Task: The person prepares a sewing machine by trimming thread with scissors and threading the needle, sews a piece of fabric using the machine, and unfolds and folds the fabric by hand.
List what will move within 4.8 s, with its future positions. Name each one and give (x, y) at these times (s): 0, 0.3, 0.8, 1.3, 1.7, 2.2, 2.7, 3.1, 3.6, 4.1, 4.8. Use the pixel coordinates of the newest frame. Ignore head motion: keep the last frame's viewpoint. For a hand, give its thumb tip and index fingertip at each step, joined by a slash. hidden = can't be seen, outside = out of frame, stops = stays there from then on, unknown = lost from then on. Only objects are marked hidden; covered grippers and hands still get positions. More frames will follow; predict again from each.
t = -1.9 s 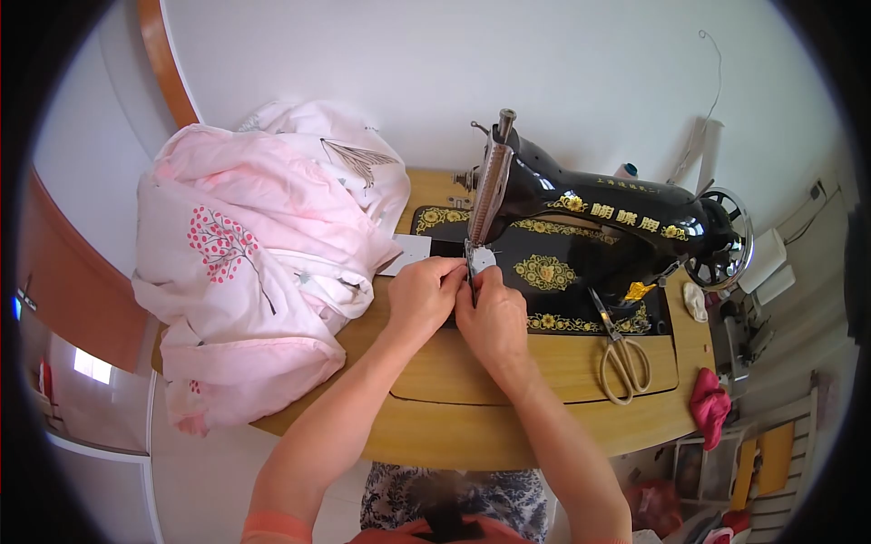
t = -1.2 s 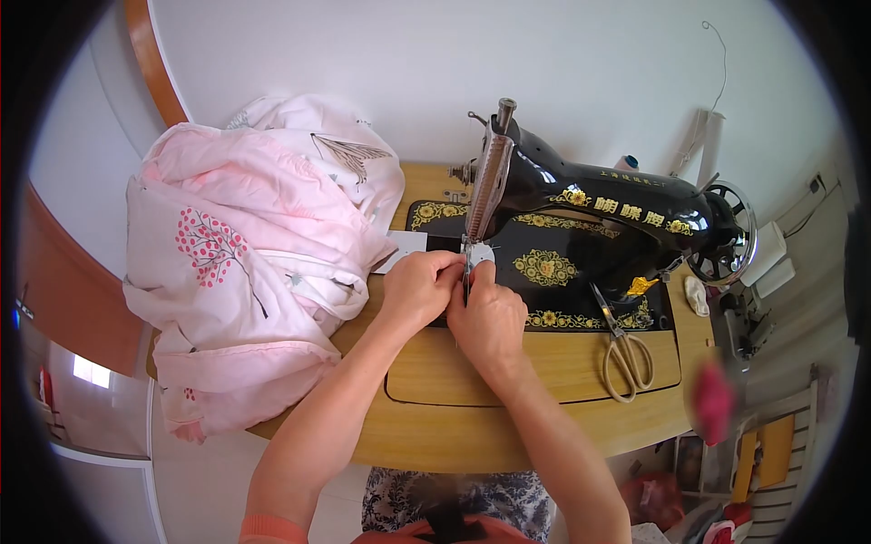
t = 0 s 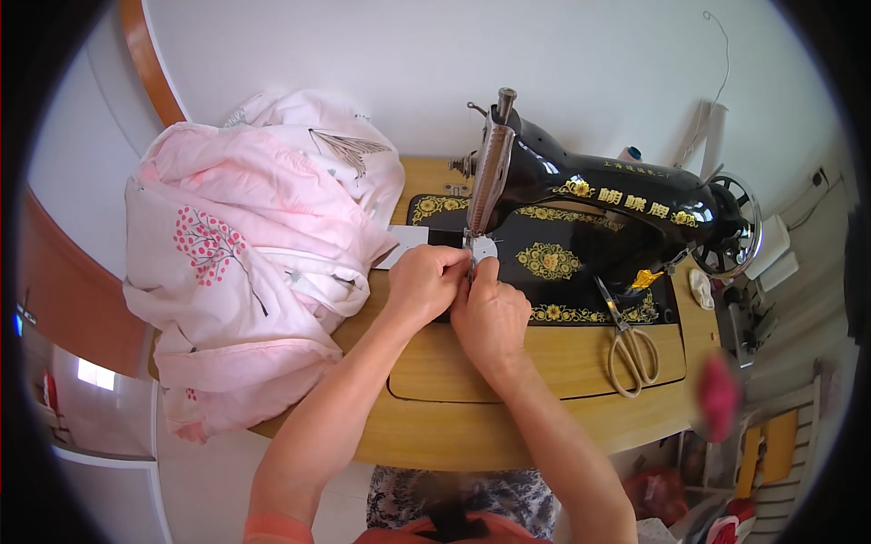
metal tweezers: (471, 273) (470, 273) (470, 272) (471, 272) (469, 285) (678, 333) (679, 341) stops
thin white thread: hidden hidden hidden hidden (488, 243) (467, 257) (481, 257) (491, 256) (503, 254) stops
left hand: (464, 264)/(464, 258) (465, 261)/(468, 262) (467, 262)/(467, 260) (468, 266)/(466, 260) (453, 255)/(455, 254) (452, 257)/(454, 253) (464, 282)/(465, 270) (503, 285)/(483, 243) (506, 296)/(486, 253) (509, 299)/(486, 252) unknown
right hand: (464, 278)/(480, 277) (466, 279)/(481, 278) (468, 279)/(483, 279) (467, 280)/(482, 278) (466, 294)/(480, 291) (679, 347)/(684, 342) (739, 274)/(740, 267) (757, 244)/(742, 245) (744, 266)/(730, 262) (735, 271)/(720, 266) (742, 269)/(730, 268)

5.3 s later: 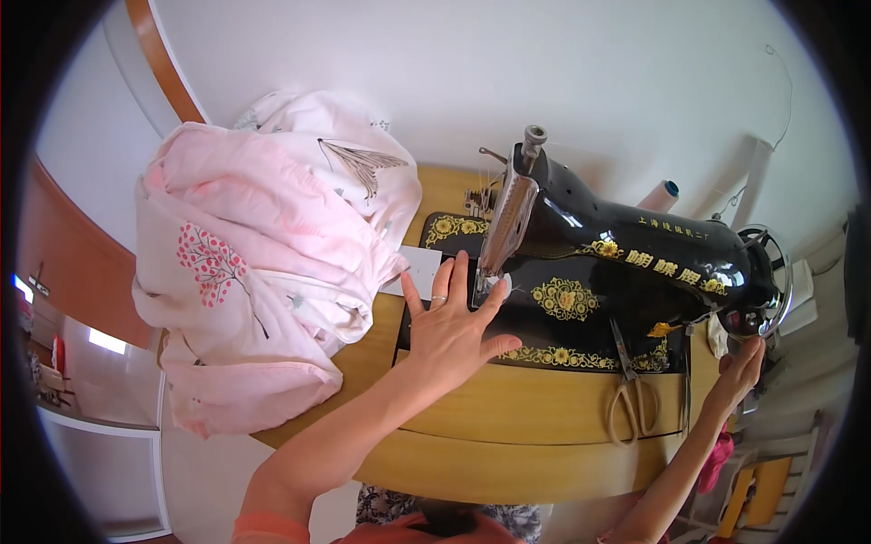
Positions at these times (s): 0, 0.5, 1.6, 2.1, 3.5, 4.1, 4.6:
left hand: (519, 344)/(504, 286) (519, 345)/(502, 286) (518, 343)/(504, 285) (518, 342)/(502, 285) (451, 295)/(484, 254) (455, 308)/(491, 263) (448, 299)/(490, 257)
right hand: (755, 338)/(743, 333) (766, 340)/(759, 332) (769, 333)/(756, 333) (777, 319)/(766, 318) (776, 316)/(764, 308) stops

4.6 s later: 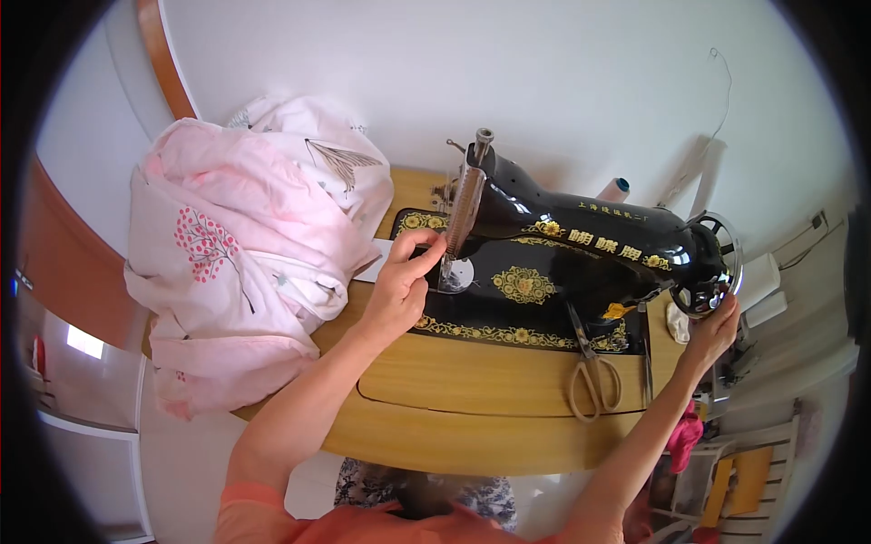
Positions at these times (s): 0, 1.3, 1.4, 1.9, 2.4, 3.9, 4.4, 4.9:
thin white thread: (449, 291) (451, 292) (452, 293) (478, 277) (483, 289) stops
left hand: (416, 279)/(451, 240) (410, 278)/(428, 256) (413, 280)/(430, 258) (475, 314)/(464, 270) (480, 318)/(465, 269) stops
right hand: (731, 296)/(721, 291) (478, 282)/(486, 276) (481, 278)/(491, 275) (490, 279)/(499, 277) (628, 292)/(636, 288) (734, 303)/(728, 292) (746, 263)/(741, 266) (742, 280)/(737, 275)

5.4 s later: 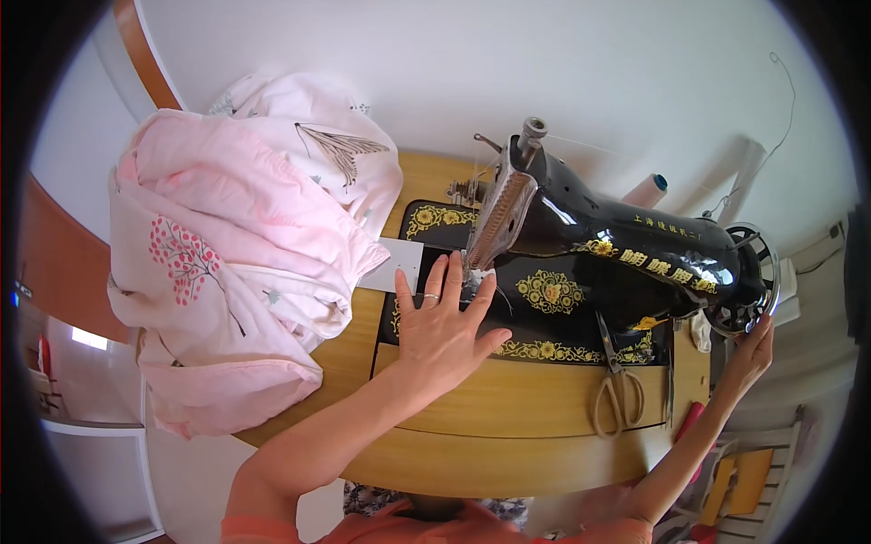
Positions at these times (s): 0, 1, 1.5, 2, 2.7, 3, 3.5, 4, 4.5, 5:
thin white thread: (505, 298) (505, 298) (505, 298) (496, 281) (482, 258) (477, 258) stops
left hand: (506, 334)/(492, 278) (507, 335)/(490, 278) (506, 333)/(487, 278) (459, 291)/(449, 286) (463, 274)/(456, 253) (468, 275)/(458, 262) (466, 271)/(460, 266) stops
right hand: (764, 316)/(759, 303) (756, 323)/(749, 309) (775, 291)/(761, 301) (603, 328)/(604, 314) (486, 268)/(492, 267) (488, 269)/(492, 263) (496, 271)/(502, 270) stops

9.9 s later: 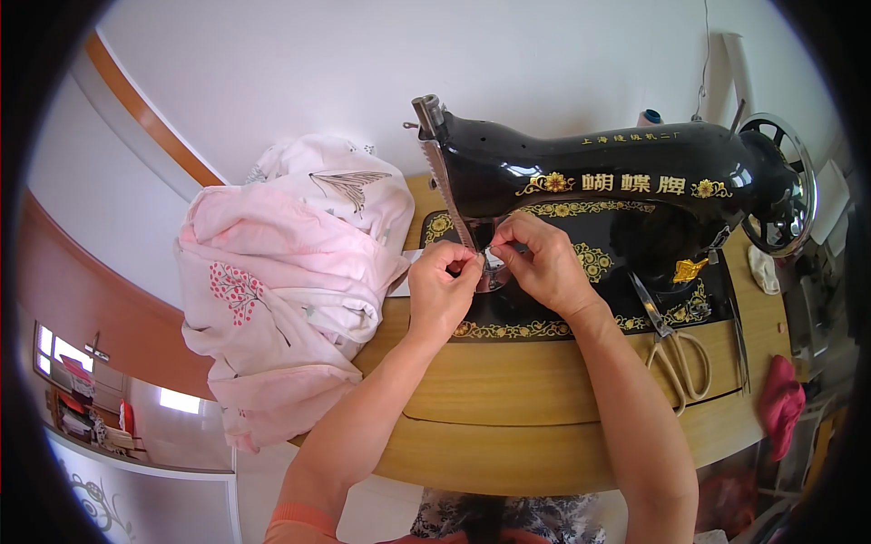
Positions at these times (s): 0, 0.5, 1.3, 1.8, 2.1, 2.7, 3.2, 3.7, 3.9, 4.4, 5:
left hand: (477, 261)/(472, 261) (476, 261)/(471, 261) (477, 263)/(471, 263) (478, 263)/(474, 261) (479, 263)/(476, 262) (478, 262)/(471, 262) (482, 260)/(478, 262) (480, 260)/(475, 259) (477, 263)/(474, 259) (447, 272)/(449, 242) (459, 276)/(456, 235)
right hand: (498, 248)/(500, 242) (499, 252)/(500, 246) (499, 252)/(501, 248) (499, 253)/(501, 247) (498, 252)/(501, 246) (500, 252)/(502, 248) (501, 251)/(503, 248) (495, 248)/(497, 247) (495, 246)/(499, 245) (491, 245)/(500, 250) (610, 257)/(607, 231)

